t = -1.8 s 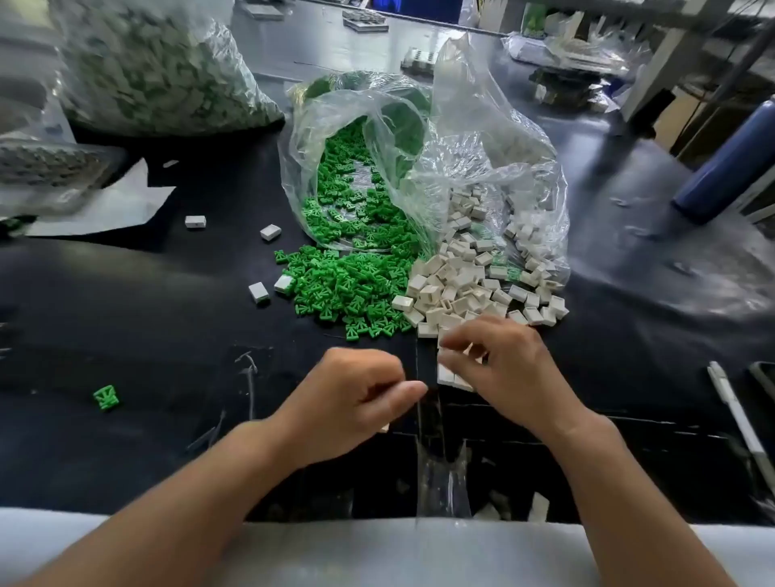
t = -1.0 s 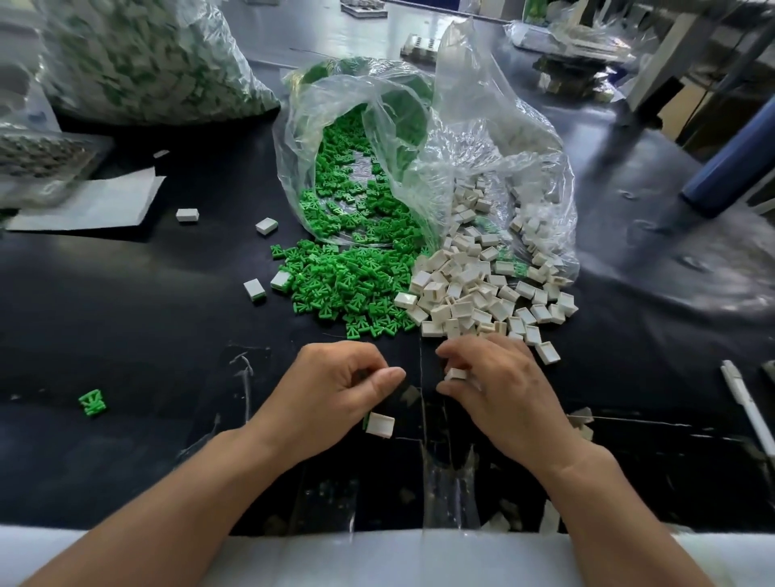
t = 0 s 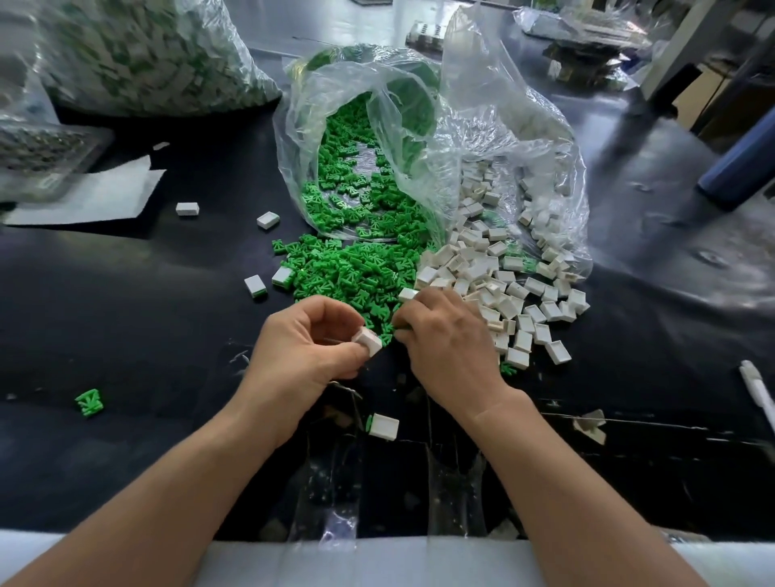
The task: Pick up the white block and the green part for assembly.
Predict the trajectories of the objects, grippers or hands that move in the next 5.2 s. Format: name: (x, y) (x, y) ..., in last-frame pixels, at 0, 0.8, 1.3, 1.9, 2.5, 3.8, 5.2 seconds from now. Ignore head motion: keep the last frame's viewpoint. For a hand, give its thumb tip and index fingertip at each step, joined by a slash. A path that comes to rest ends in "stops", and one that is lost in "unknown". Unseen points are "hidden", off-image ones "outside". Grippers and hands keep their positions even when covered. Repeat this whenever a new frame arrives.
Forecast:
white plastic block: (368, 341) (378, 334) (386, 340) (383, 352) (381, 354) (396, 349) hidden
green plastic clip: hidden (417, 317) (404, 328) (396, 347) (394, 355) (409, 346) hidden
left hand: (371, 352)/(366, 331) (387, 345)/(386, 333) (398, 351)/(399, 336) (393, 363)/(401, 353) (395, 364)/(392, 320) (412, 357)/(408, 296) (434, 398)/(433, 383)
right hand: (397, 324)/(394, 315) (421, 308)/(408, 304) (408, 332)/(401, 321) (393, 349)/(387, 340) (396, 347)/(399, 355) (410, 315)/(394, 368) (465, 282)/(444, 321)

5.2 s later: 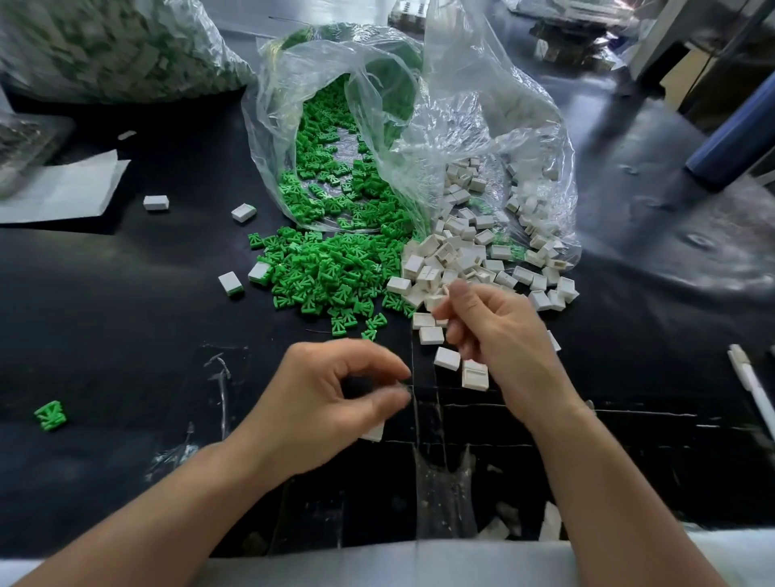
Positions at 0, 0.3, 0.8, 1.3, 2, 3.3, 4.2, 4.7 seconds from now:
white plastic block: (431, 335) (431, 335) (415, 329) (350, 333) (359, 330) (379, 343) (379, 363) (385, 335)
green plastic clip: hidden hidden hidden hidden (388, 335) (392, 337) (391, 358) (399, 330)
triangular green plastic clip: hidden hidden hidden (370, 330) (341, 334) (240, 342) stops
left hand: (420, 398)/(418, 382) (408, 370)/(406, 351) (382, 345)/(381, 312) (354, 339)/(362, 324) (368, 331)/(369, 326) (389, 350)/(391, 338) (387, 372)/(397, 369) (395, 351)/(403, 336)
right hand: (450, 275)/(429, 316) (421, 327)/(423, 315) (416, 334)/(416, 312) (383, 329)/(373, 307) (392, 328)/(382, 316) (390, 335)/(384, 325) (386, 355)/(401, 369) (405, 302)/(358, 358)

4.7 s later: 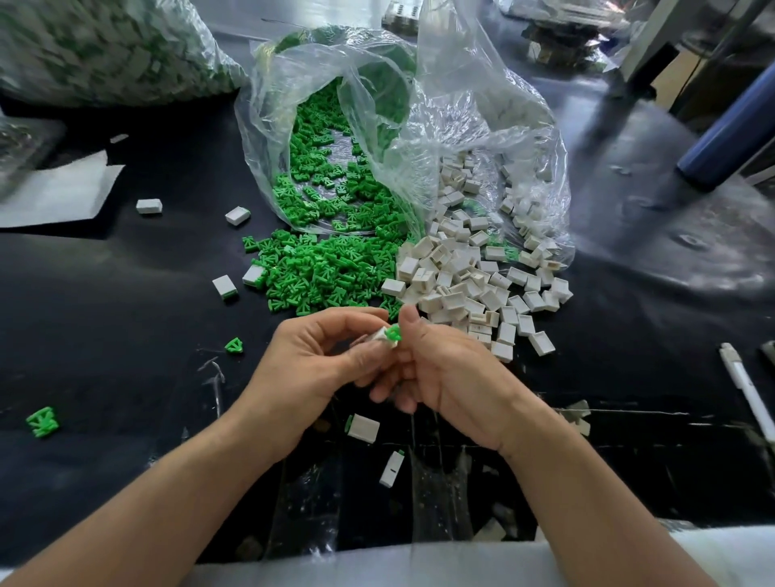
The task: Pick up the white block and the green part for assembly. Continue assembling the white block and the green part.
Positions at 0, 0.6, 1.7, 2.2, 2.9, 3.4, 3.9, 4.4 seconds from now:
white plastic block: (379, 338) (382, 350) hidden hidden (390, 362) (412, 429) stops
green plastic clip: (394, 333) (383, 344) hidden hidden (397, 361) (427, 427) stops
white plastic block: (421, 327) (421, 327) (421, 327) (421, 327) (421, 327) (422, 328) (394, 337) (373, 348)
left hand: (390, 353)/(397, 339) (387, 353)/(395, 348) (387, 357)/(374, 293) (401, 365)/(370, 290) (399, 376)/(398, 366) (388, 353)/(397, 352) (380, 358)/(379, 317) (376, 355)/(381, 338)
right hand: (398, 304)/(353, 361) (384, 328)/(367, 373) (363, 329)/(363, 363) (368, 320)/(350, 366) (427, 281)/(412, 327) (410, 325)/(410, 288) (391, 333)/(392, 307) (394, 318)/(370, 281)

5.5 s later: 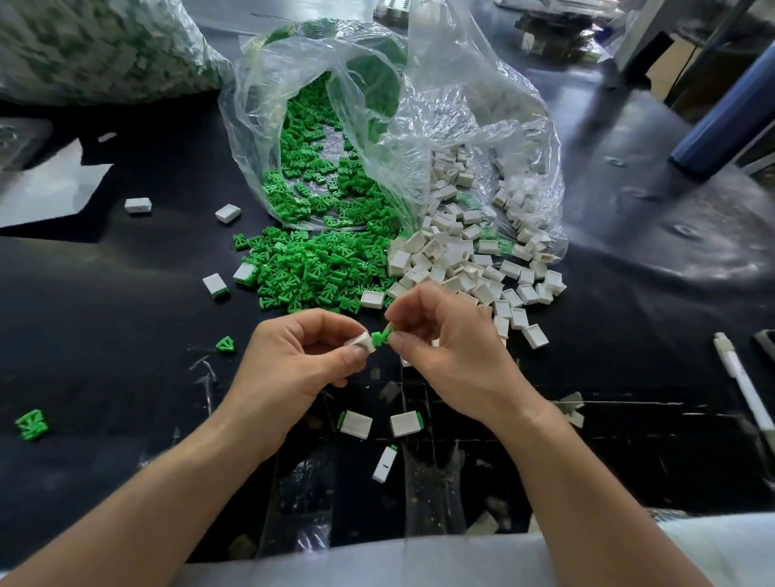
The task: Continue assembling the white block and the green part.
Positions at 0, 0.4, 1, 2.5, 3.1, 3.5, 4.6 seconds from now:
white plastic block: (361, 344) (364, 345) (358, 363) (370, 341) hidden hidden hidden
left hand: (374, 348)/(372, 340) (381, 354)/(377, 342) (375, 375)/(376, 314) (365, 341)/(367, 292) (379, 365)/(377, 304) (376, 375)/(374, 306) (361, 358)/(370, 306)
right hand: (382, 335)/(385, 319) (373, 330)/(365, 328) (365, 353)/(371, 361) (372, 318)/(346, 351) (355, 332)/(355, 360) (349, 332)/(346, 354) (347, 332)/(341, 357)

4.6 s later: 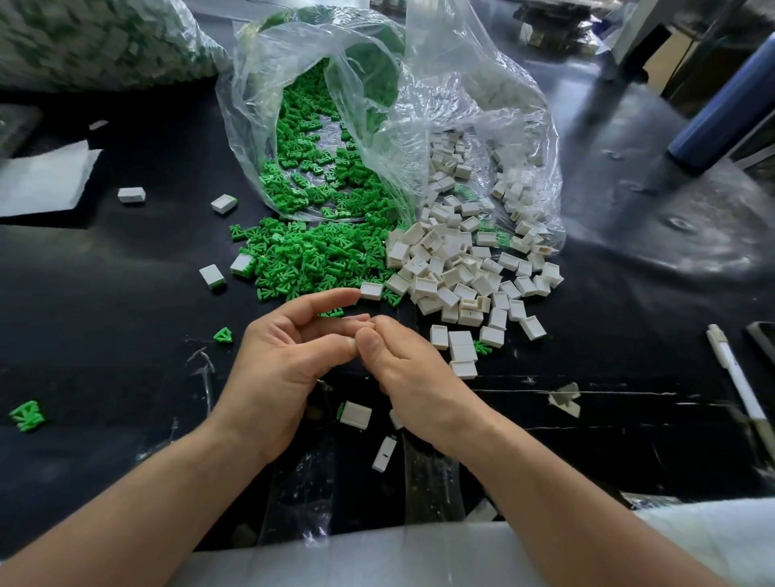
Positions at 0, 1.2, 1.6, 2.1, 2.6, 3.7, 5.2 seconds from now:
white plastic block: (438, 336) (438, 336) (410, 347) (403, 339) (361, 334) (367, 338) (369, 334)
green plastic clip: hidden (391, 295) (391, 295) (391, 295) (391, 295) (410, 315) (376, 332)
left hand: (361, 349)/(371, 297) (377, 341)/(382, 324) (373, 339)/(379, 321) (370, 345)/(374, 305) (368, 345)/(375, 321) (374, 349)/(377, 327) (374, 347)/(370, 303)
right hand: (346, 323)/(340, 347) (416, 318)/(414, 304) (402, 349)/(399, 328) (392, 335)/(386, 307) (399, 306)/(381, 287) (398, 317)/(387, 304) (376, 322)/(371, 335)

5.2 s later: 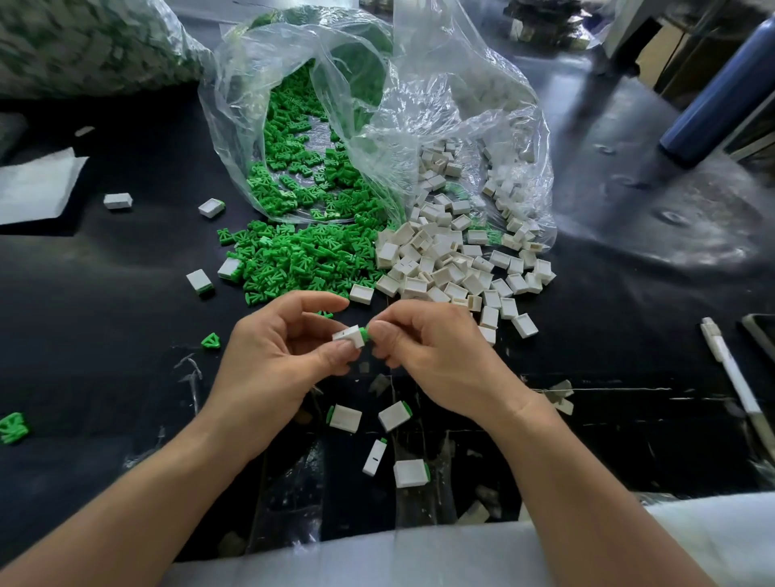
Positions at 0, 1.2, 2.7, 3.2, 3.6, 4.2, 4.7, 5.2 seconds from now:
white plastic block: (349, 338) (341, 375) (347, 352) (343, 333) (346, 338) (352, 338) (353, 351) hidden
green plastic clip: (364, 334) (353, 372) (366, 347) (365, 328) (360, 336) (355, 330) (354, 337) hidden
left hand: (361, 350)/(357, 305) (356, 385)/(358, 319) (363, 362)/(359, 287) (362, 348)/(359, 279) (366, 348)/(363, 280) (358, 336)/(359, 281) (363, 346)/(367, 292) (366, 361)/(361, 288)
right hand: (365, 324)/(359, 337) (354, 360)/(368, 372) (358, 320)/(370, 363) (368, 294)/(325, 356) (348, 304)/(317, 368) (356, 306)/(343, 357) (350, 305)/(345, 370) (341, 313)/(317, 338)

